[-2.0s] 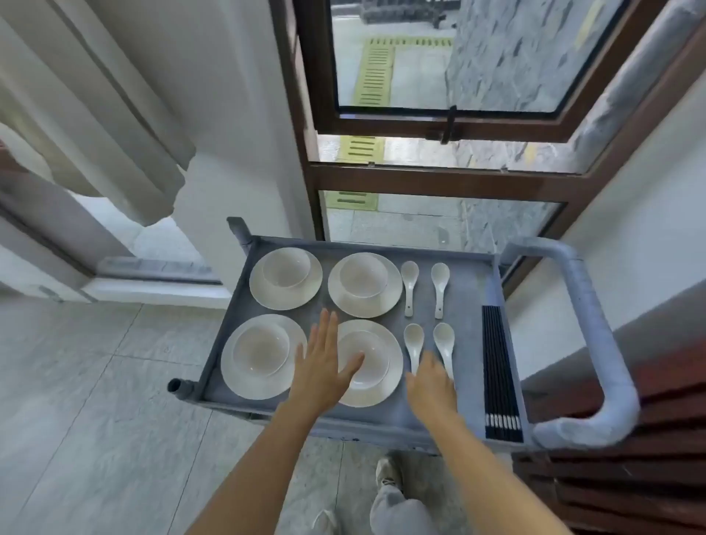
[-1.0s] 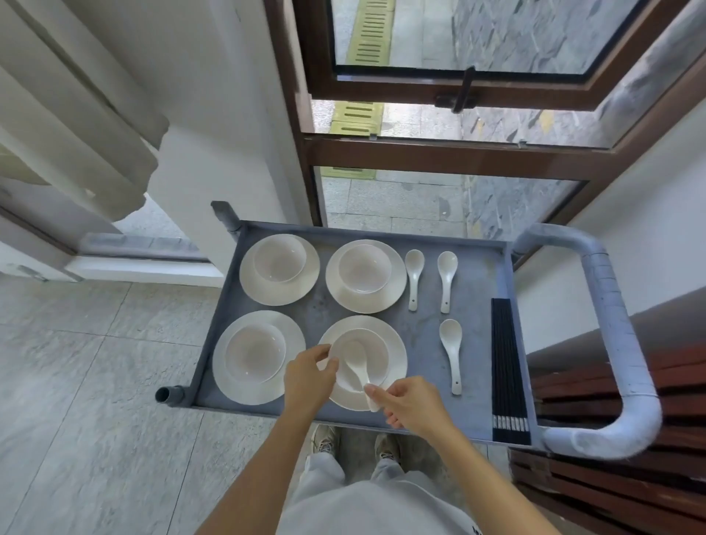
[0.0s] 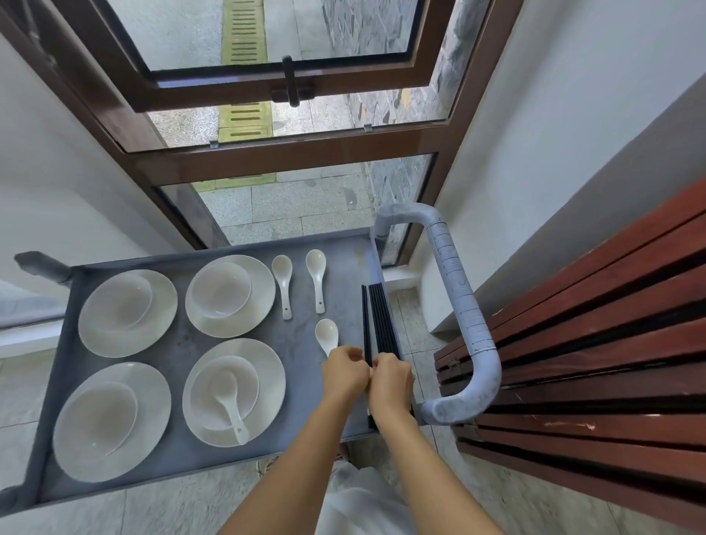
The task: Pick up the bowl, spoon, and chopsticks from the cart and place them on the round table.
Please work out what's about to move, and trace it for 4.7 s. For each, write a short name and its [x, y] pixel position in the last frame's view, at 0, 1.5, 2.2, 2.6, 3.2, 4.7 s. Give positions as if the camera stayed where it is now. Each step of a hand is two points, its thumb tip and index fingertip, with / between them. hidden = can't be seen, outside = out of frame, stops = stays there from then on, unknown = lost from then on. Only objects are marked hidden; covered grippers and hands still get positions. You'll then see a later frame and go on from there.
white plate: [234, 393] [234, 393] [230, 393] [226, 388] outside hidden
white bowl: [224, 393] [224, 393] [222, 393] [217, 388] outside hidden
white soup spoon: [229, 403] [229, 403] [229, 403] [227, 400] outside hidden
pair of black chopsticks: [367, 347] [267, 377] [270, 372] [268, 359] outside hidden
left hand: [358, 369]/[362, 353] [185, 416]/[169, 401] [190, 413]/[193, 398] [189, 419]/[180, 396] outside unknown
right hand: [376, 368]/[372, 372] [267, 376]/[281, 373] [264, 377]/[286, 372] [260, 369]/[284, 344] outside unknown

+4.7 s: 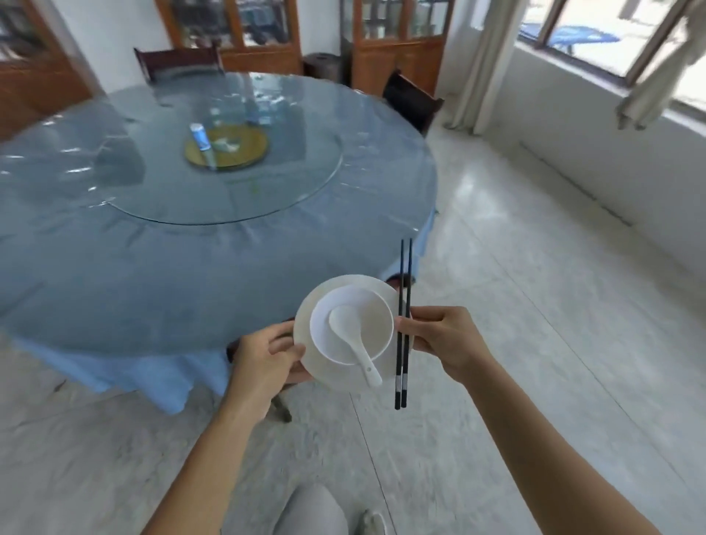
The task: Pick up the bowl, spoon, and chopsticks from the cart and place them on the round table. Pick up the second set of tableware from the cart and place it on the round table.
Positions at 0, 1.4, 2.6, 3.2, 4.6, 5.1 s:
white plate: [350, 333] [285, 249] [277, 250] hidden hidden hidden
white bowl: [352, 324] [285, 261] hidden hidden hidden hidden
white soup spoon: [354, 341] [288, 267] hidden hidden hidden hidden
pair of black chopsticks: [404, 324] [305, 231] [296, 240] hidden hidden hidden
left hand: [300, 349]/[307, 327] [262, 275]/[260, 265] [121, 334]/[91, 351] unknown
right hand: [393, 322]/[396, 318] [304, 255]/[321, 244] [191, 260]/[191, 251] unknown

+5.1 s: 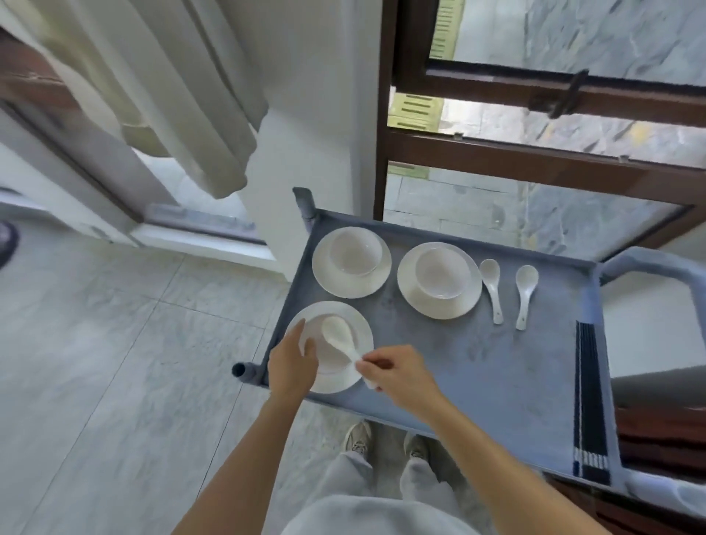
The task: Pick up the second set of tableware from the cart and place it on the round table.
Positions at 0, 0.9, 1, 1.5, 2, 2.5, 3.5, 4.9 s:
white soup spoon: [346, 346] [328, 351] stops
pair of black chopsticks: hidden hidden hidden hidden [581, 377] [583, 379] [567, 388] [365, 355]
left hand: [309, 336]/[302, 319] [480, 339]/[479, 334] [530, 361]/[528, 358] [582, 396]/[579, 394] [564, 395]/[575, 397] [568, 393]/[565, 391] [551, 381]/[558, 387] [278, 337]/[284, 340]
right hand: [357, 365]/[359, 378] [503, 361]/[505, 358] [553, 378]/[559, 372] [599, 410]/[592, 413] [584, 403]/[581, 405] [592, 408]/[586, 408] [556, 393]/[564, 396] [358, 356]/[366, 353]

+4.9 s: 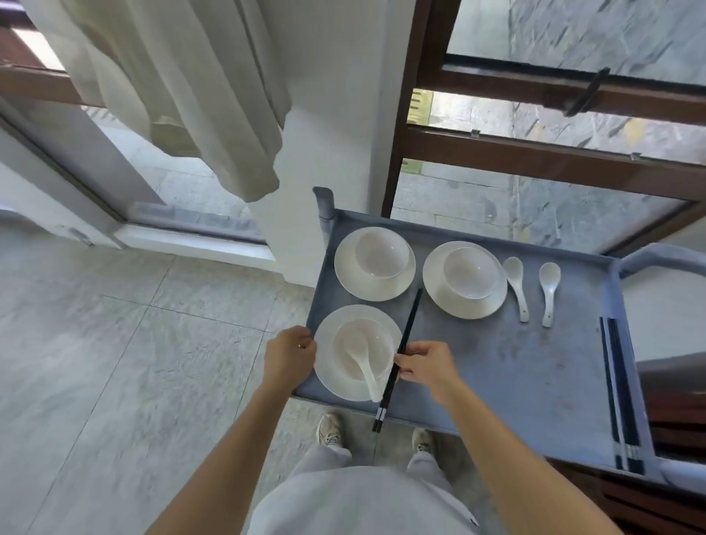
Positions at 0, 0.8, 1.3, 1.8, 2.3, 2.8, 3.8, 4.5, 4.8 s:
white plate: [359, 352] [365, 354] [369, 357] [286, 375] outside outside hidden hidden hidden
white bowl: [361, 349] [367, 349] [368, 351] [278, 370] outside outside hidden hidden hidden
white soup spoon: [362, 361] [368, 359] [372, 364] [288, 384] outside outside hidden hidden hidden
pair of black chopsticks: [398, 360] [399, 355] [406, 351] [325, 350] [13, 500] outside hidden hidden hidden
left hand: [309, 345]/[314, 347] [319, 355]/[317, 361] [331, 339]/[336, 350] [234, 388]/[232, 380] outside outside unknown
right hand: [392, 361]/[399, 357] [392, 353]/[406, 349] [401, 352]/[408, 343] [318, 350]/[324, 333] outside/[5, 485] outside unknown

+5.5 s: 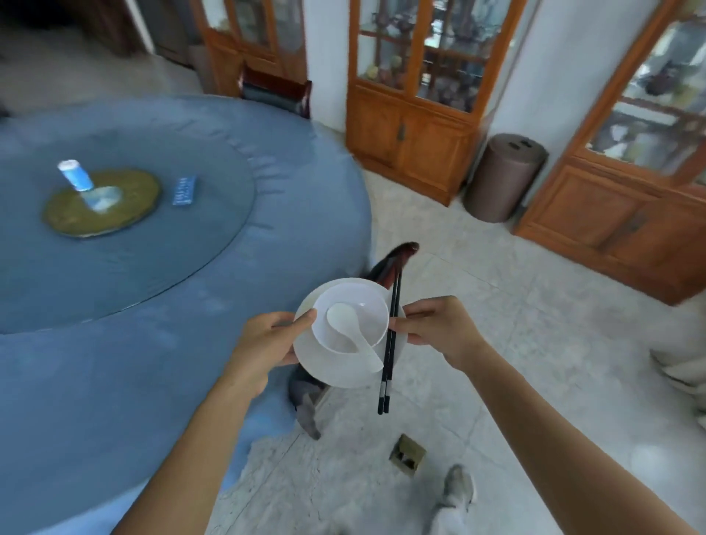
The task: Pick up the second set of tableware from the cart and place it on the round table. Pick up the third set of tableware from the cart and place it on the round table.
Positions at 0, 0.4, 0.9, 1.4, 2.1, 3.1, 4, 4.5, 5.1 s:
white plate: [349, 332] [347, 276] [306, 278] [281, 287] [284, 289] hidden hidden hidden hidden
white bowl: [350, 317] [342, 268] [301, 273] [280, 285] [281, 288] hidden hidden hidden hidden
white soup spoon: [352, 332] [349, 276] [308, 279] [286, 287] [287, 291] hidden hidden hidden hidden
pair of black chopsticks: [390, 336] [375, 263] [323, 260] [299, 271] [301, 276] hidden hidden hidden hidden
left hand: [314, 310]/[313, 321] [316, 272]/[317, 281] [287, 283]/[281, 293] [266, 288]/[261, 303] [265, 286]/[260, 305] outside unknown
right hand: [389, 327]/[408, 331] [371, 261]/[373, 255] [320, 261]/[318, 254] [296, 274]/[295, 270] [300, 279]/[298, 274] [9, 450]/outside unknown

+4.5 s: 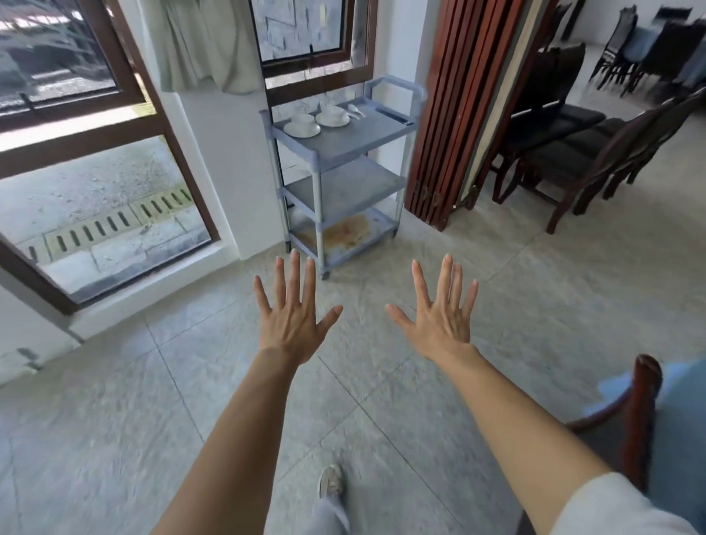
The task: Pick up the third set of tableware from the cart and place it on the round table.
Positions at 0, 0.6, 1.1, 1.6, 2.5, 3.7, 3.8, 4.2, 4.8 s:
left hand: [339, 304]/[305, 260] [351, 144]/[330, 121] [346, 98]/[329, 81] [339, 95]/[324, 86] [339, 112]/[336, 115] [378, 102]/[373, 102] [388, 105]/[380, 107] [390, 110]/[385, 114] [385, 111]/[380, 118]
right hand: [393, 302]/[425, 261] [376, 147]/[395, 127] [370, 101]/[382, 86] [360, 108]/[365, 96] [353, 106]/[355, 107] [390, 113]/[388, 111] [394, 114]/[391, 113] [397, 114]/[395, 118] [388, 116]/[392, 111]

